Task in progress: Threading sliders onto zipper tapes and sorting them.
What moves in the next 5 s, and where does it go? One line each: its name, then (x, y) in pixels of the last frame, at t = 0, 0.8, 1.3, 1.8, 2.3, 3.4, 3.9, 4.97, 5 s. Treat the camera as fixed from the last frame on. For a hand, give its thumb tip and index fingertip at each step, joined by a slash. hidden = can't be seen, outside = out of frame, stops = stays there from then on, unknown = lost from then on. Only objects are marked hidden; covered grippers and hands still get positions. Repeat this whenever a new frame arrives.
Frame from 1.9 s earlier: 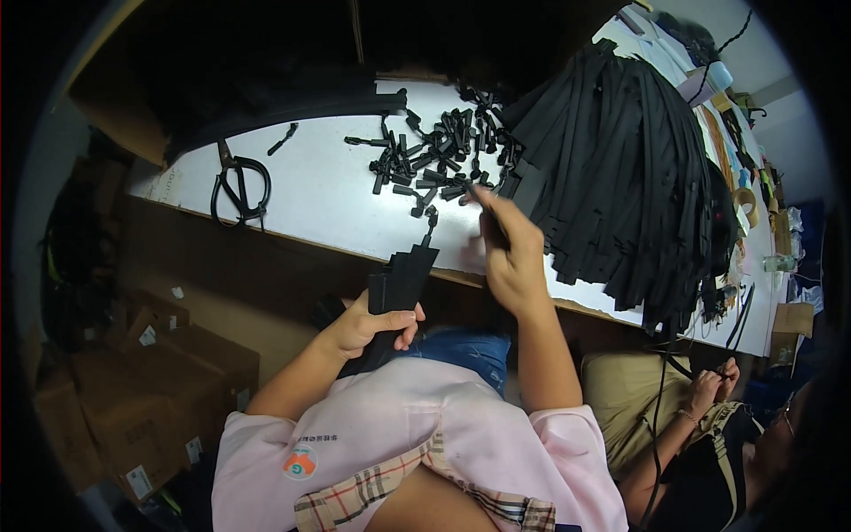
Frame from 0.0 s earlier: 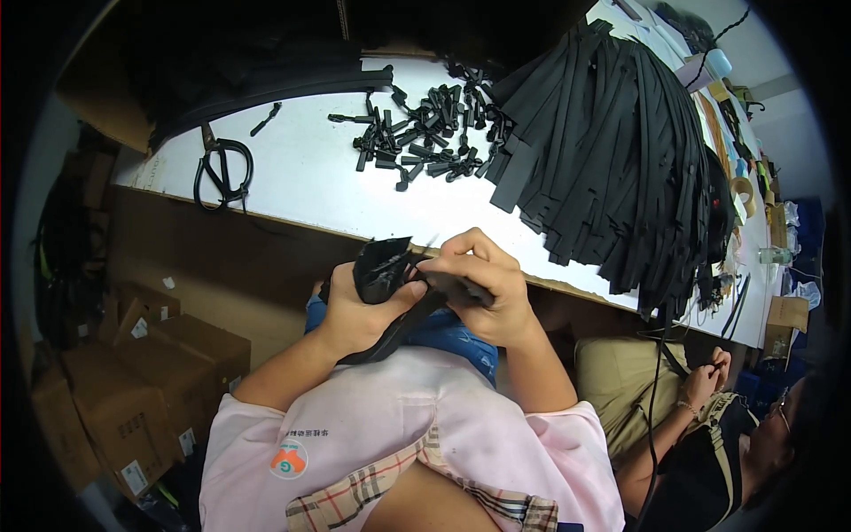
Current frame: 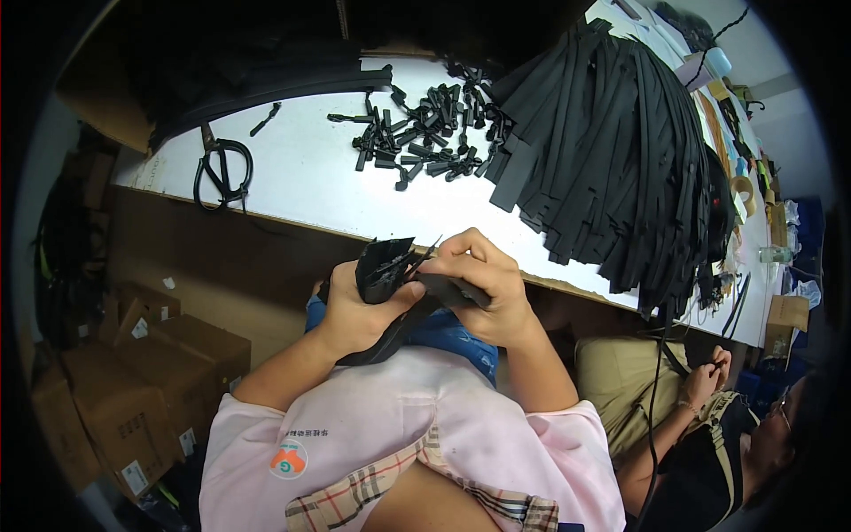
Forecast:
bundle of black zipper tapes with sliders: (380, 290) (379, 287) (392, 270) (438, 294) (421, 266) (372, 276) (383, 263) (403, 258) (402, 258)
bundle of plain black zipper tapes: (456, 291) (462, 285) (483, 301) (473, 299) (509, 279) (430, 317) (448, 168) (514, 224) (512, 224)
black zipper slider: (424, 258) (425, 287) (446, 287) hidden hidden hidden hidden hidden hidden
left hand: (420, 283)/(417, 275) (413, 292)/(420, 272) (431, 285)/(434, 278) (457, 274)/(445, 269) (459, 274)/(454, 272) (408, 284)/(408, 285) (419, 259)/(414, 248) (447, 257)/(441, 246) (447, 258)/(441, 247)
right hand: (443, 285)/(428, 266) (436, 296)/(443, 301) (452, 301)/(442, 311) (465, 281)/(463, 296) (470, 286)/(466, 290) (424, 320)/(430, 311) (452, 185)/(464, 170) (480, 234)/(474, 222) (481, 238)/(473, 226)

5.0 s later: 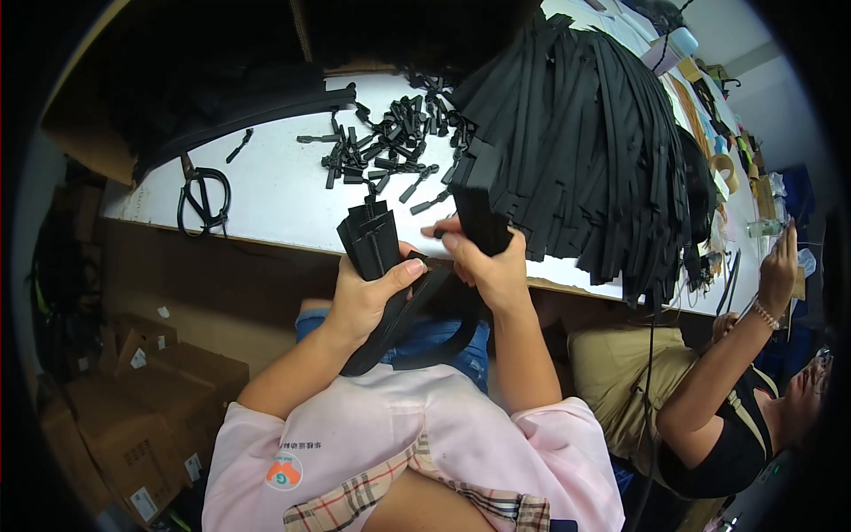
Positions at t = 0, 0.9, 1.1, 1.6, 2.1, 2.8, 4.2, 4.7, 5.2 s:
bundle of black zipper tapes with sliders: (375, 266) (365, 280) (375, 276) (372, 280) (389, 298) (382, 278) (375, 278) (383, 290) (384, 285)
bundle of plain black zipper tapes: (481, 223) (469, 270) (462, 275) (453, 273) (481, 293) (488, 301) (442, 188) (486, 266) (482, 281)
black zipper slider: (437, 234) (421, 255) (422, 275) (418, 276) hidden hidden hidden hidden hidden
black zipper slider: (428, 203) (428, 203) (428, 203) (428, 203) (428, 203) (428, 203) (428, 203) (426, 268) (430, 272)
left hand: (418, 262)/(413, 252) (415, 270)/(409, 244) (411, 284)/(421, 266) (413, 283)/(417, 262) (436, 302)/(439, 284) (410, 264)/(409, 267) (412, 274)/(403, 261) (427, 287)/(422, 275) (428, 287)/(427, 279)
right hand: (451, 240)/(443, 230) (432, 283)/(428, 275) (439, 287)/(435, 292) (429, 281)/(425, 289) (442, 298)/(444, 297) (451, 327)/(443, 325) (466, 206)/(469, 197) (439, 283)/(448, 270) (444, 289)/(445, 272)

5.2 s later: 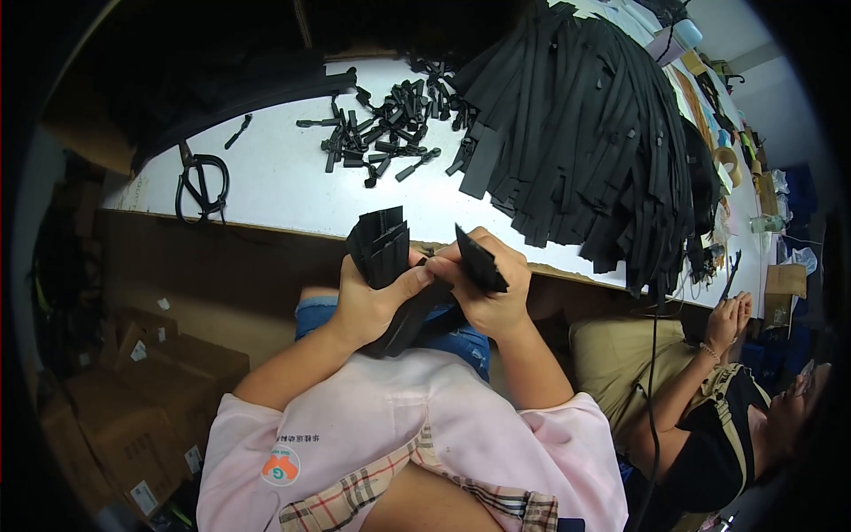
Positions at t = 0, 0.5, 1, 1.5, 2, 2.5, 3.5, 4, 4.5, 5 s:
bundle of black zipper tapes with sliders: (382, 269) (385, 276) (383, 254) (386, 265) (391, 273) (384, 281) (396, 271) (371, 265) (374, 257) (367, 256)
bundle of plain black zipper tapes: (483, 265) (470, 251) (487, 253) (470, 261) (473, 267) (477, 273) (442, 295) (452, 278) (456, 126) (471, 212)
black zipper slider: (430, 254) (435, 259) (440, 263) (428, 277) (431, 272) (432, 275) hidden hidden hidden hidden
black zipper slider: (456, 165) (456, 165) (456, 165) (456, 165) (456, 165) (456, 165) (456, 165) (456, 165) (438, 199) (417, 241)
left hand: (427, 271)/(426, 263) (421, 277)/(421, 270) (421, 270)/(428, 248) (416, 282)/(428, 264) (419, 274)/(431, 256) (425, 290)/(433, 269) (419, 302)/(417, 292) (405, 276)/(408, 273) (402, 251)/(402, 254) (409, 256)/(402, 246)
right hand: (444, 274)/(445, 255) (431, 269)/(440, 265) (453, 269)/(450, 275) (445, 287)/(450, 287) (442, 282)/(433, 278) (445, 281)/(441, 293) (441, 287)/(420, 246) (420, 285)/(419, 280) (464, 152)/(475, 139) (447, 249)/(442, 233)

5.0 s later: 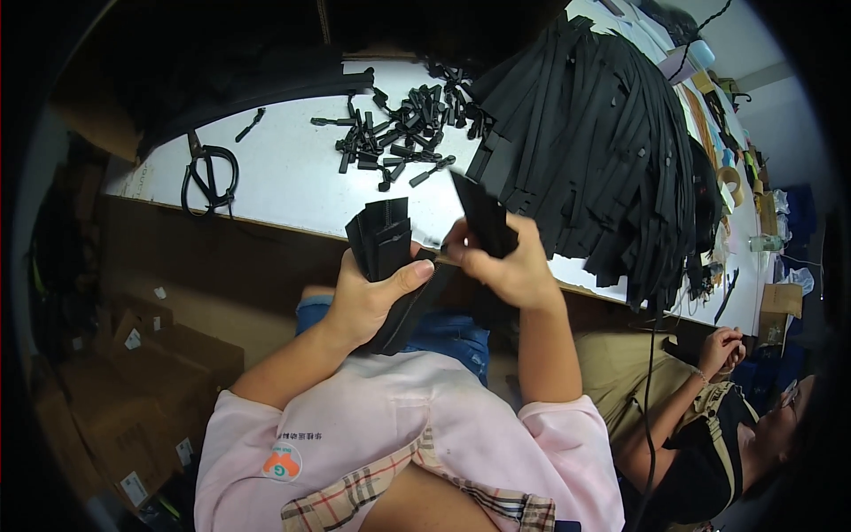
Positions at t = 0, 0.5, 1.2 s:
bundle of plain black zipper tapes: (488, 223) (490, 255) (483, 273)
black zipper slider: (433, 249) (439, 262) (437, 279)
left hand: (425, 263)/(417, 252) (439, 272)/(439, 261) (430, 289)/(439, 267)
right hand: (462, 258)/(458, 242) (454, 270)/(457, 251) (445, 291)/(442, 284)

